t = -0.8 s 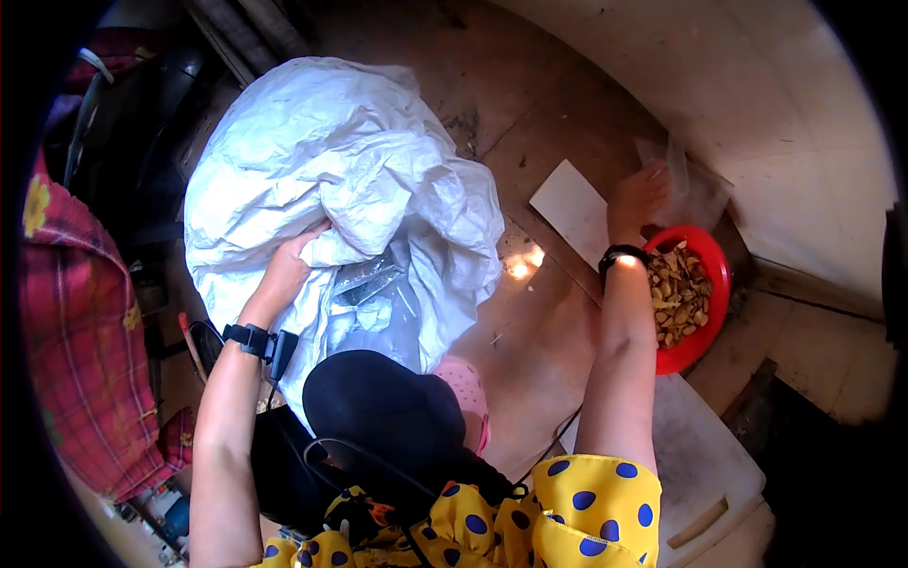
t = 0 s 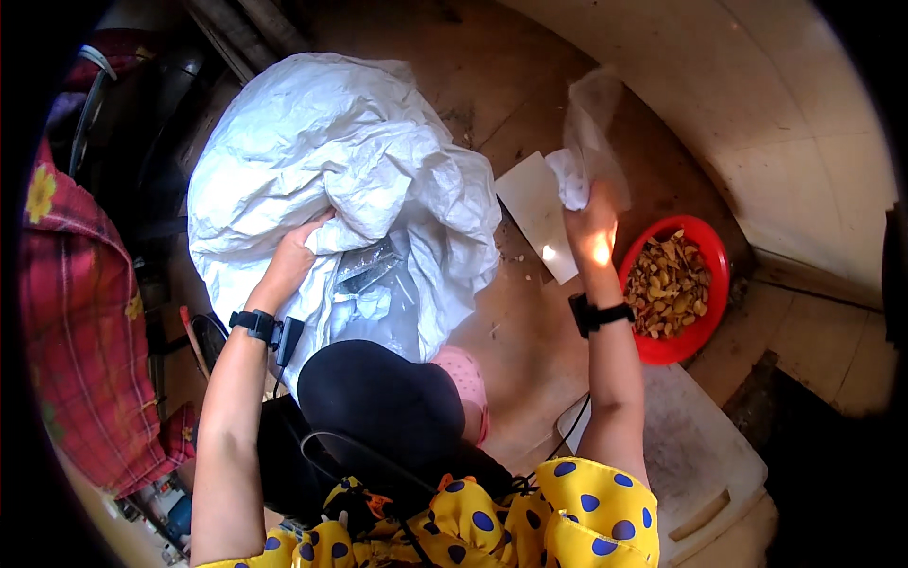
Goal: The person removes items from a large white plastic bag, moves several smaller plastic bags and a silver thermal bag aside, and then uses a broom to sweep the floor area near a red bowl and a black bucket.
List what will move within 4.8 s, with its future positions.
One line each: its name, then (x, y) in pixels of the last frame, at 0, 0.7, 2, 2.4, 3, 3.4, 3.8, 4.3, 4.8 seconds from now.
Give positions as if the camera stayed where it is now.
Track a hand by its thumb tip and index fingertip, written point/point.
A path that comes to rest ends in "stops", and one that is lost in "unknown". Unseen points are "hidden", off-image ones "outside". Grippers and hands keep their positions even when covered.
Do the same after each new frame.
large white plastic sack: (345, 199) (342, 199) (291, 227) (294, 209) (324, 206) (342, 218) (299, 241) (382, 304) (434, 336)
clear plastic wrapper with white card: (570, 177) (573, 203) hidden hidden hidden hidden hidden hidden hidden
left hand: (330, 240)/(337, 212) (330, 241)/(346, 207) (319, 276)/(327, 243) (333, 256)/(345, 231) (286, 220)/(281, 170) (272, 234)/(273, 194) (197, 229)/(201, 228) (249, 236)/(250, 240) (297, 328)/(282, 293)
right hand: (568, 194)/(584, 181) (565, 238)/(599, 219) (330, 262)/(325, 240) (480, 277)/(495, 248) (439, 203)/(436, 202) (468, 198)/(468, 210) (443, 159)/(449, 153) (525, 213)/(528, 201) (602, 295)/(602, 305)

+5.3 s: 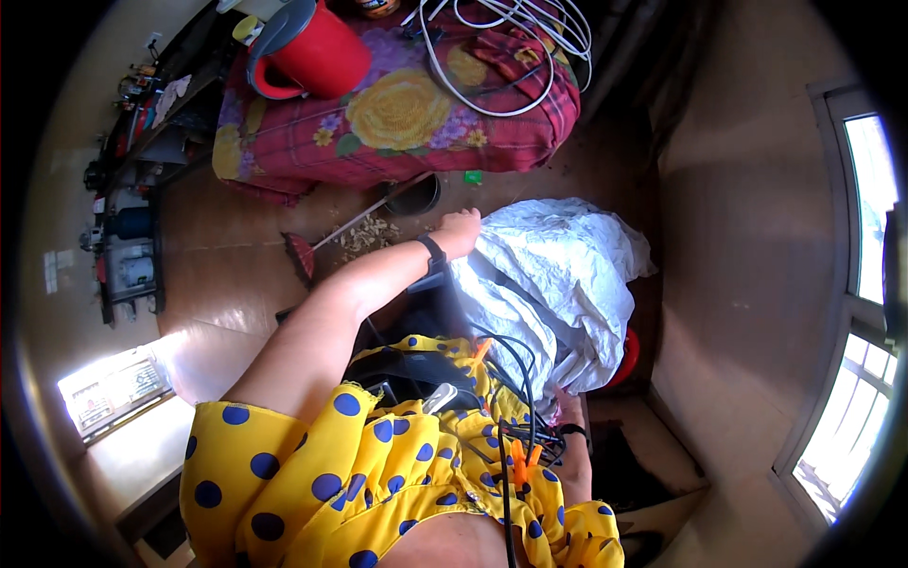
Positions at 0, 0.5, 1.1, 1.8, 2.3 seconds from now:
large white plastic sack: (546, 291) (551, 294) (570, 277) (634, 241) (600, 218)
left hand: (467, 225)/(470, 214) (488, 190)/(491, 183) (519, 149)/(522, 148) (596, 159)/(587, 159) (599, 272)/(602, 271)
right hand: (553, 379)/(556, 377) (532, 399)/(538, 394) (586, 373)/(586, 368) (701, 306)/(690, 303) (599, 249)/(595, 247)

